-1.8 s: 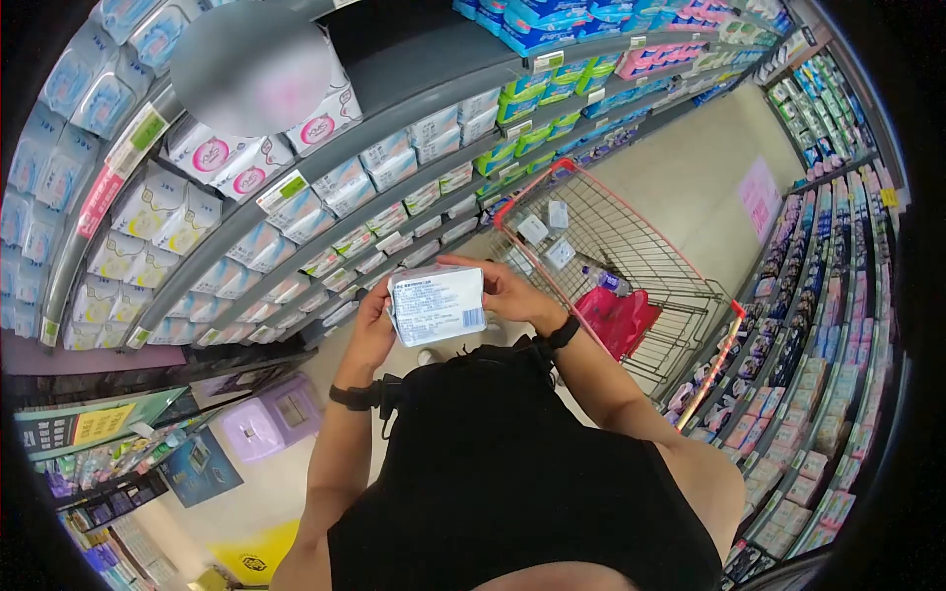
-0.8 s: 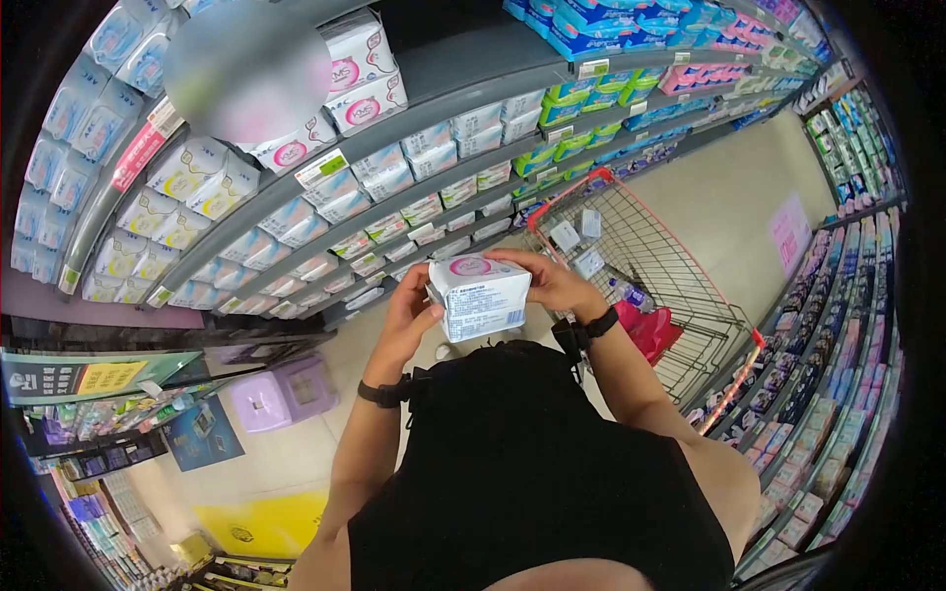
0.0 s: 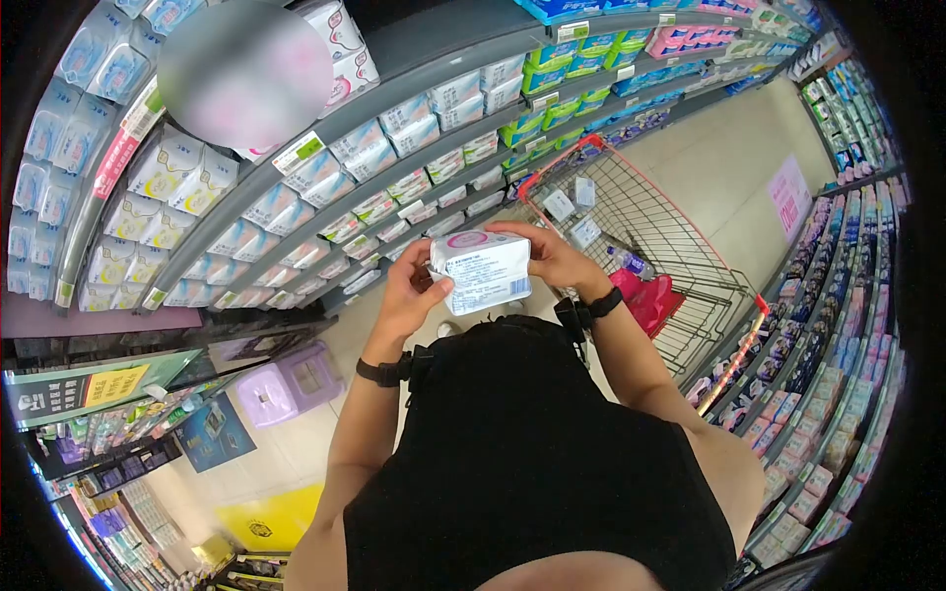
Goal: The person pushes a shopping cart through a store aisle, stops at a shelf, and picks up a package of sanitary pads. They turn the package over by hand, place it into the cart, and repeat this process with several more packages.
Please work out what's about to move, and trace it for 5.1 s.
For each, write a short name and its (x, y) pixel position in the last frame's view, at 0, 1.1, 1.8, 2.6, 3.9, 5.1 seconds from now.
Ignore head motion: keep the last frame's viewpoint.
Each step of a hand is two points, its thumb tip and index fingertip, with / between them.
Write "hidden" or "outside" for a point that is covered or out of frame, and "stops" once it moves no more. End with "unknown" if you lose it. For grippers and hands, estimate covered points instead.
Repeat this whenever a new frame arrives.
white and pink sanitary pad pack: (482, 270) (486, 279) (495, 282) (491, 262) (460, 281) (446, 296)
left hand: (453, 278)/(443, 246) (446, 284)/(440, 251) (446, 293)/(447, 267) (411, 271)/(405, 233) (501, 324)/(406, 224) (485, 333)/(403, 254)
right hand: (511, 269)/(488, 225) (501, 271)/(481, 232) (508, 279)/(490, 231) (516, 259)/(498, 225) (482, 353)/(482, 214) (464, 353)/(458, 232)

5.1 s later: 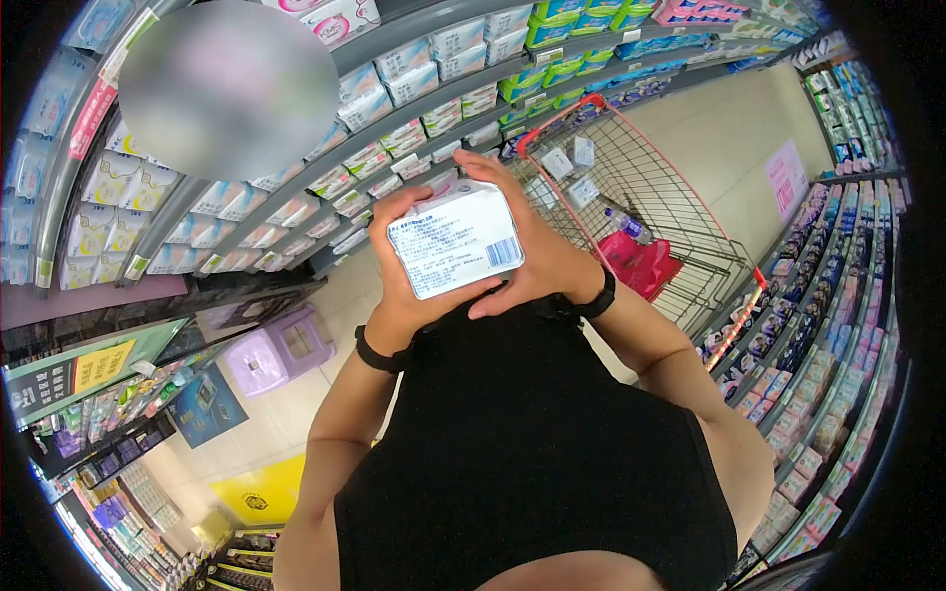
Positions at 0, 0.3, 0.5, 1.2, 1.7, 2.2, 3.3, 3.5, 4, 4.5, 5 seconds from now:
white and pink sanitary pad pack: (455, 241) (465, 251) (461, 255) (453, 263) (428, 255) (398, 238) (494, 149) (546, 145) (606, 215) (599, 241) (576, 207)
left hand: (495, 284)/(408, 193) (494, 278)/(420, 210) (491, 282)/(413, 217) (480, 286)/(403, 232) (458, 278)/(383, 223) (359, 247)/(377, 197) (487, 156)/(465, 138) (542, 149)/(515, 126) (612, 190)/(609, 185) (594, 171)/(588, 172) (540, 171)/(537, 170)
right hand: (473, 305)/(471, 168) (471, 302)/(494, 179) (465, 304)/(486, 188) (453, 311)/(476, 206) (428, 307)/(449, 200) (416, 282)/(411, 199) (541, 171)/(532, 113) (575, 174)/(577, 125) (620, 220)/(615, 220) (608, 238)/(601, 244) (587, 183)/(580, 183)

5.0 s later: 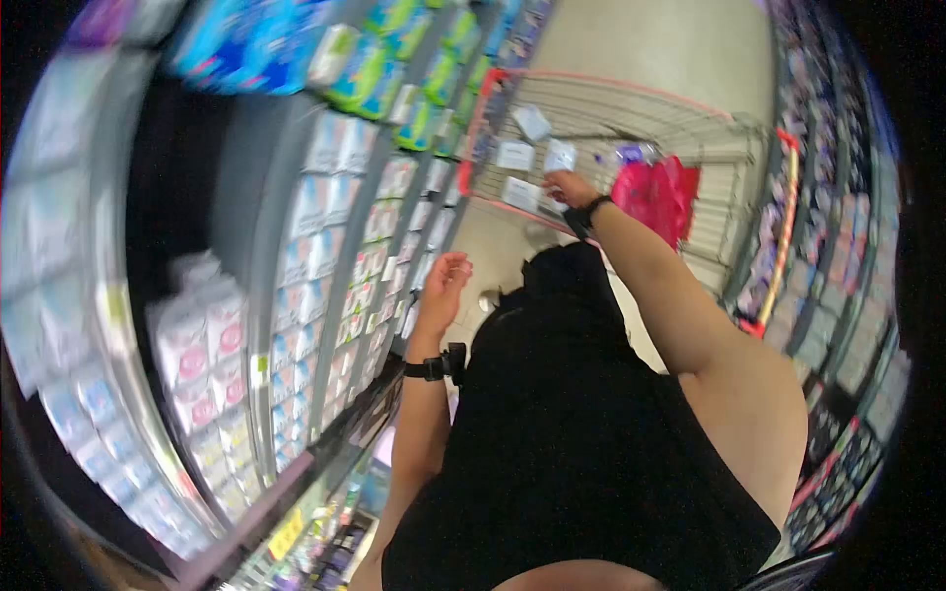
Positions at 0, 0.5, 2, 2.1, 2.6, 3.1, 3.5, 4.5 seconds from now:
white and pink sanitary pad pack: (180, 347) (180, 347) (321, 462) (318, 461) (318, 477) (320, 459) (323, 409) (479, 376)
left hand: (467, 265)/(467, 257) (394, 354)/(397, 344) (336, 459)/(308, 422) (334, 457)/(316, 419) (329, 459)/(324, 439) (349, 430)/(336, 417) (329, 382)/(325, 377) (478, 377)/(434, 346)
right hand: (547, 174)/(542, 176) (307, 269)/(307, 265) (348, 407)/(342, 384) (336, 413)/(332, 388) (358, 445)/(325, 422) (354, 433)/(340, 403) (352, 387)/(353, 334) (516, 357)/(473, 292)

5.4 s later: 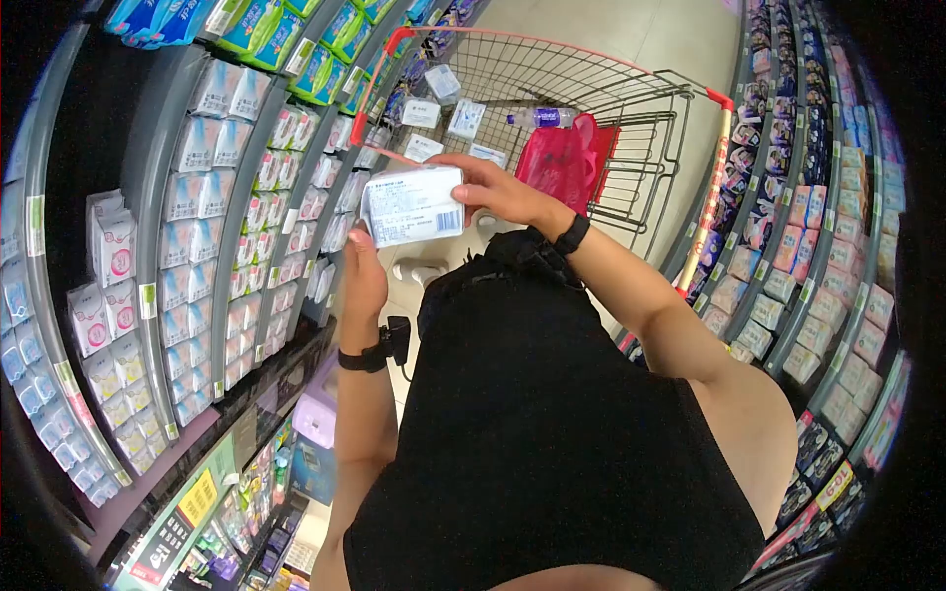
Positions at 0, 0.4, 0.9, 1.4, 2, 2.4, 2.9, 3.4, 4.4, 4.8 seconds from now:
white and pink sanitary pad pack: (414, 205) (417, 192) (404, 208) (403, 206) (394, 234) (402, 216) (405, 213) (403, 213) (410, 225) (411, 230)
left hand: (354, 225)/(376, 211) (420, 232)/(354, 187) (391, 242)/(337, 210) (401, 238)/(345, 206) (427, 260)/(340, 209) (428, 257)/(327, 191) (435, 255)/(324, 190) (445, 248)/(331, 190) (402, 231)/(368, 205) (353, 229)/(377, 211)
right hand: (452, 192)/(429, 167) (453, 162)/(418, 164) (439, 184)/(404, 165) (432, 182)/(408, 165) (419, 204)/(379, 180) (431, 271)/(390, 163) (430, 263)/(397, 162) (430, 256)/(397, 164) (437, 176)/(413, 172) (444, 217)/(411, 186)

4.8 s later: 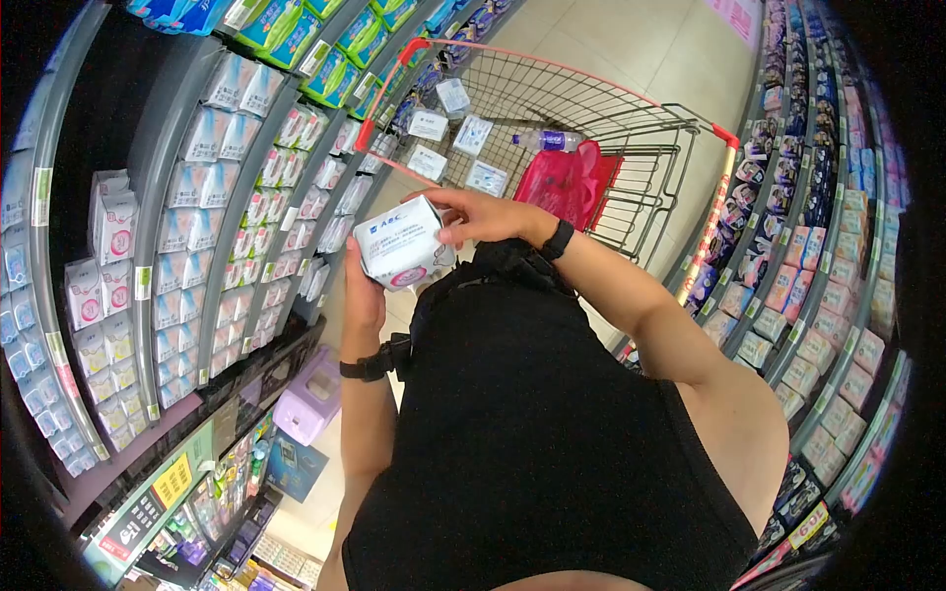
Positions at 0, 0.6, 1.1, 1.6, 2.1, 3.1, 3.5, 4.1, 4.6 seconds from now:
white and pink sanitary pad pack: (404, 244) (434, 230) (494, 168) (551, 190) (520, 165) stops
white and pink sanitary pad pack: (115, 228) (115, 228) (115, 228) (115, 228) (115, 228) (103, 259) (102, 275) (221, 303) (280, 250)
left hand: (347, 238)/(373, 222) (389, 228)/(414, 228) (377, 221)/(397, 212) (382, 242)/(394, 240) (340, 255)/(351, 251) (215, 307)/(224, 304) (214, 306)/(220, 301) (209, 342)/(177, 303) (227, 268)/(252, 228)
right hand: (436, 236)/(408, 202) (457, 171)/(442, 195) (514, 152)/(497, 151) (565, 178)/(553, 183) (532, 153)/(525, 171) (89, 307)/(67, 274) (97, 311)/(72, 266) (212, 293)/(225, 272) (267, 293)/(267, 220)

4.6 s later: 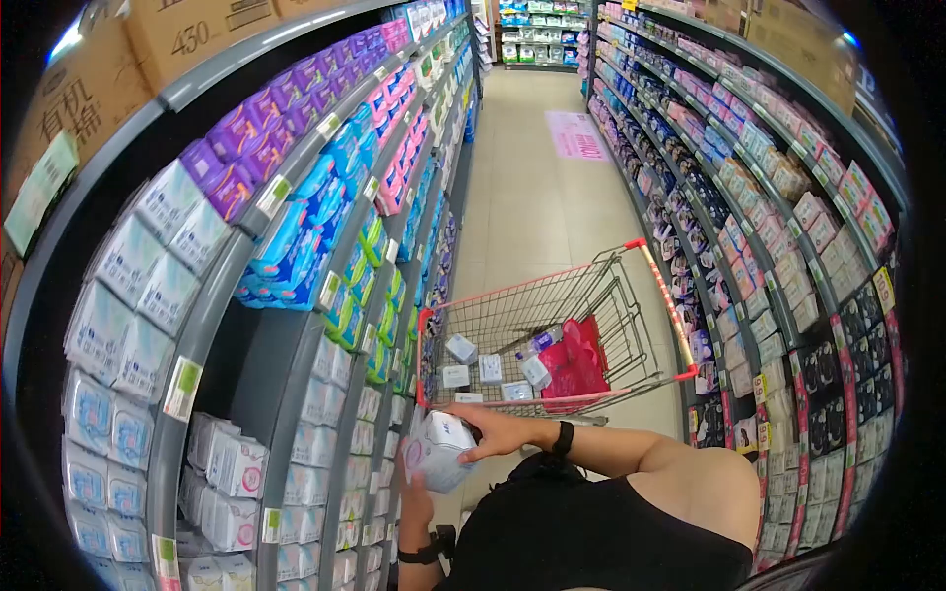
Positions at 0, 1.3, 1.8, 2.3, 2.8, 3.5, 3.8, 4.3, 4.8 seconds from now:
white and pink sanitary pad pack: (439, 451) (505, 385) (500, 403) (495, 390) (501, 395) (495, 396) (496, 396) (499, 400) (503, 400)
left hand: (409, 466)/(408, 444) (518, 387)/(464, 378) (496, 411)/(464, 403) (518, 408)/(466, 393) (518, 414)/(473, 390) (489, 407)/(462, 393) (495, 405)/(469, 392) (501, 401)/(482, 393) (490, 398)/(491, 399)
right hand: (460, 462)/(439, 418) (534, 382)/(498, 352) (535, 398)/(494, 359) (524, 361)/(487, 358) (517, 357)/(488, 365) (516, 363)/(492, 355) (510, 366)/(492, 362) (510, 373)/(495, 378) (532, 371)/(507, 376)

